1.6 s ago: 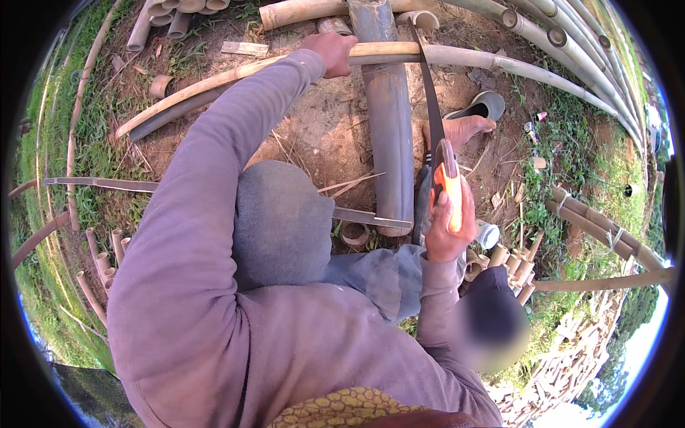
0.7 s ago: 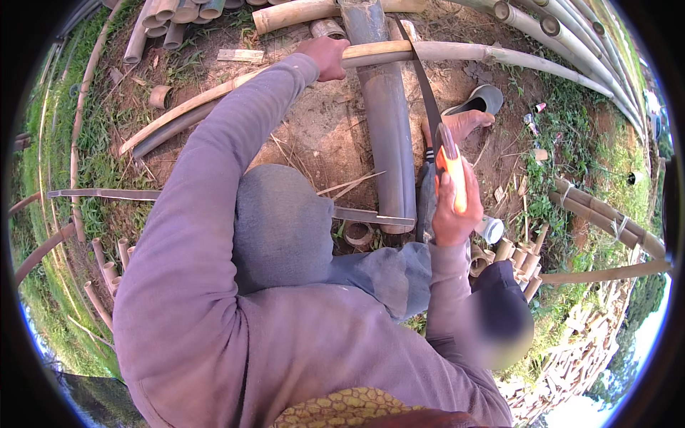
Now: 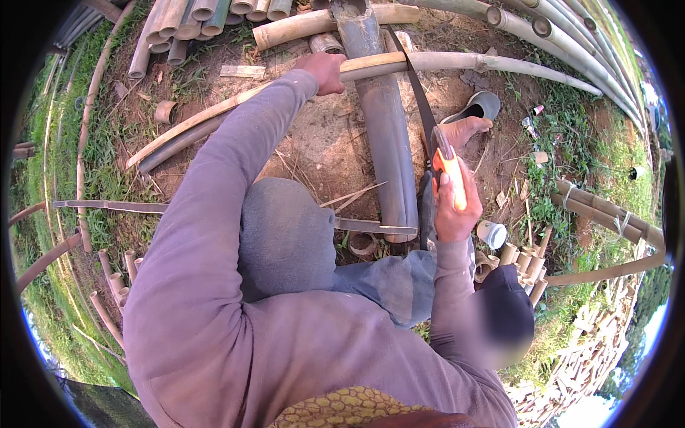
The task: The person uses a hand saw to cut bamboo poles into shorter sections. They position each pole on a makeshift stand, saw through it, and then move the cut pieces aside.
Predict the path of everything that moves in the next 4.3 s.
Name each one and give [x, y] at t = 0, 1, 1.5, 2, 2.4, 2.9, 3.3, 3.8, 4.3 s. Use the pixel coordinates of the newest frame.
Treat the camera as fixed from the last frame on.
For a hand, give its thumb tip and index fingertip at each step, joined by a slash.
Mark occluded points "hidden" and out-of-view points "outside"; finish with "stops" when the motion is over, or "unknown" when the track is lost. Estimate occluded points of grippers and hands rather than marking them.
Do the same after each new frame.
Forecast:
hand saw with orange handle: [437, 134] [434, 125] [429, 115] [397, 151] [423, 185] stops
thin grey-green bamboo pole: [482, 62] [477, 65] [485, 67] [494, 72] stops
cut grey-green bamboo section: [187, 139] [183, 140] [186, 137] [366, 55] [356, 159] [538, 327] [510, 349] [499, 356] [530, 320]
short split bamboo strip: [241, 98] [243, 100] [245, 97] [377, 55] [505, 281] [427, 252] [457, 219] [270, 175] [249, 199]
left hand: [339, 88]/[340, 62] [337, 88]/[339, 64] [342, 84]/[342, 62] [358, 80]/[345, 40] [381, 126]/[361, 106] [270, 43]/[257, 41] [313, 58]/[293, 40] [217, 127]/[206, 113] [251, 158]/[251, 135]
right hand: [445, 176]/[456, 160] [449, 163]/[455, 148] [445, 131]/[448, 123] [369, 211]/[394, 188] [369, 164]/[366, 147] unknown

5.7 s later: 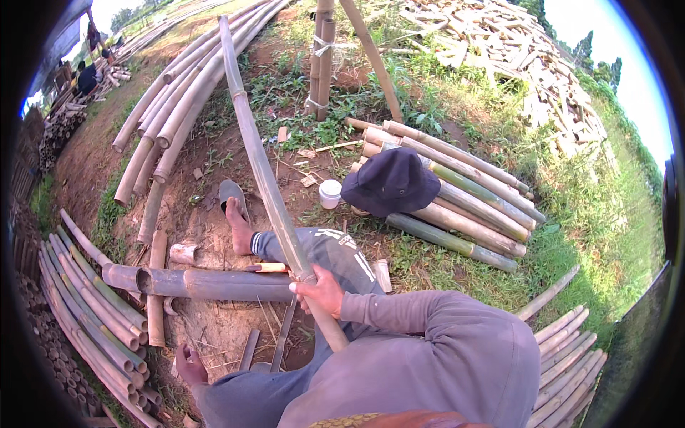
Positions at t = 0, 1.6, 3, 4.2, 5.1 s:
hand saw with orange handle: [262, 267] [262, 267] [262, 267] [262, 267] [240, 273]
cross-shaped bamboo sawing stand: [193, 284] [193, 284] [186, 283] [198, 284] [211, 291]

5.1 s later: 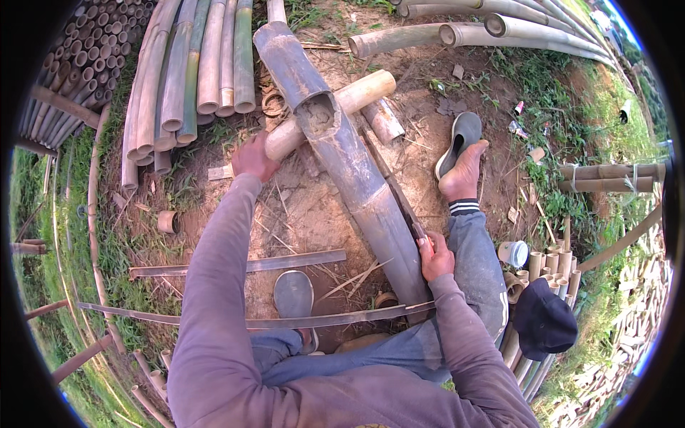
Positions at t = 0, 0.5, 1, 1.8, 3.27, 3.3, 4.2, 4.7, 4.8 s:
hand saw with orange handle: [398, 198] [424, 218] [418, 207] hidden [412, 223] stops
long thick pale bamboo pole: [548, 34] [548, 34] [548, 34] [548, 34] [548, 34] [548, 34] [575, 77] [544, 111] [545, 108]
left hand: [275, 164]/[265, 133] [272, 168]/[260, 135] [274, 166]/[266, 135] [319, 164]/[322, 171] [370, 147]/[357, 128] [372, 148]/[359, 129] [387, 151]/[362, 128] [447, 126]/[431, 120] [477, 164]/[461, 137]
right hand: [423, 243]/[429, 239] [430, 266]/[438, 255] [426, 253]/[435, 240] [368, 222]/[402, 176] [444, 117]/[450, 115] [457, 100]/[463, 102] [564, 84]/[553, 81] [447, 153]/[448, 157] [408, 167]/[418, 168]

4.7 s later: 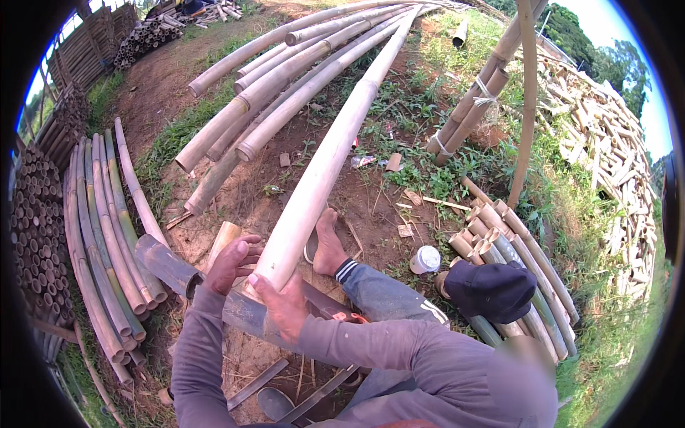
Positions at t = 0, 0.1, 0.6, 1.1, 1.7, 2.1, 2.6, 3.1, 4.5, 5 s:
long thick pale bamboo pole: [334, 150] [329, 150] [322, 170] [262, 125] [234, 137] [171, 134] [178, 171] [222, 121] [241, 139] [241, 139]
long greyish bamboo pole: [310, 88] [310, 88] [310, 88] [310, 88] [310, 88] [310, 88] [310, 88] [333, 114] [165, 337] [158, 361]
left hand: [251, 248]/[257, 240] [281, 262]/[278, 238] [231, 333]/[252, 299] [177, 297]/[164, 256] [152, 327]/[130, 269] [100, 264]/[88, 218] [94, 267]/[94, 250] [170, 149]/[153, 146] [162, 424]/[159, 402] unknown
right hand: [254, 273]/[274, 263] [239, 299]/[263, 284] [320, 183]/[283, 191] [202, 193]/[235, 188] [212, 136]/[224, 147] [191, 253]/[205, 227] [249, 148]/[262, 157] [296, 160]/[299, 163] [153, 355]/[162, 347] [206, 242]/[213, 238]

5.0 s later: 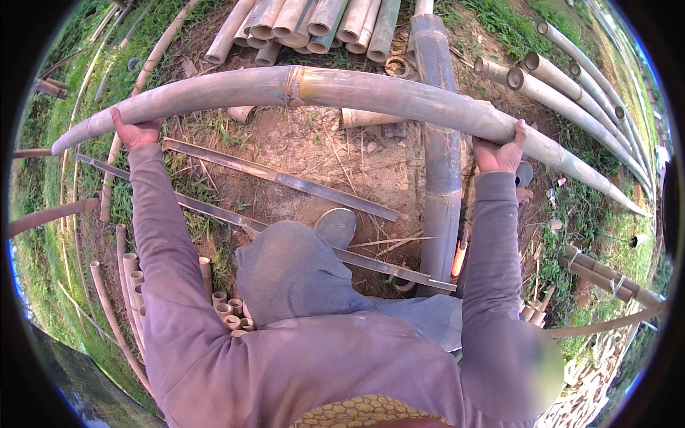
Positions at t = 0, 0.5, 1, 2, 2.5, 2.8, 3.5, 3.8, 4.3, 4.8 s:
long split bamboo strip: [246, 223] [246, 223] [166, 254] [192, 192] [210, 135] [225, 118] [178, 165] [180, 167] [278, 131] [351, 86]
long greyish bamboo pole: [353, 90] [300, 92] [300, 92] [350, 103] [362, 108] [315, 96] [283, 97] stops
left hand: [120, 106]/[144, 93] [263, 168]/[243, 167] [191, 185]/[199, 188] [199, 91]/[218, 87] [336, 89]/[346, 92] [307, 106]/[334, 110] [227, 128]/[231, 124] [234, 130]/[237, 124] [267, 131]/[270, 126] [386, 101]/[395, 81]
right hand: [522, 122]/[507, 115] [344, 170]/[349, 157] [386, 269]/[385, 251] [382, 236]/[394, 217] [400, 213]/[415, 194] [431, 199]/[442, 185] [462, 178]/[466, 162] [467, 179]/[472, 162] [476, 155]/[484, 135] [460, 111]/[468, 95]

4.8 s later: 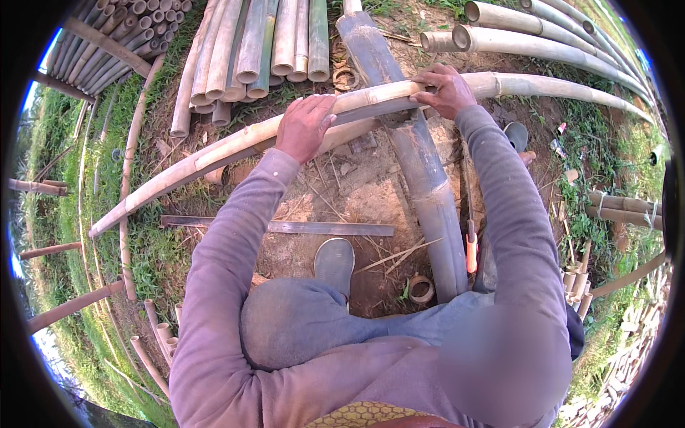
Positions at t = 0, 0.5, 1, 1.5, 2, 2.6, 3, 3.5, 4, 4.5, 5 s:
hand saw with orange handle: [469, 209] [465, 193] [475, 205] [465, 221] [460, 209] [460, 208] [516, 229] [474, 167] [457, 157] [454, 145] [447, 123]
long split bamboo strip: [257, 134] [280, 129] [272, 131] [261, 136] [257, 137] [256, 137] [267, 162] [344, 234] stops
long greyish bamboo pole: [396, 102] [396, 102] [396, 102] [426, 92] [421, 93] stops
left hand: [331, 120]/[332, 97] [323, 119]/[325, 99] [321, 115]/[323, 95] [322, 113]/[325, 92] [325, 113]/[326, 93] [325, 111]/[326, 92] [331, 144]/[334, 122] [398, 100]/[382, 78] [417, 87]/[377, 76] stops
right hand: [414, 97]/[416, 77] [459, 234]/[477, 231] [470, 241]/[482, 229] [466, 278]/[481, 258] [466, 267]/[477, 247] [468, 263]/[479, 242] [492, 300]/[516, 278] [477, 238]/[502, 215] [464, 223]/[483, 200] [467, 205]/[483, 184] [457, 180]/[473, 159]

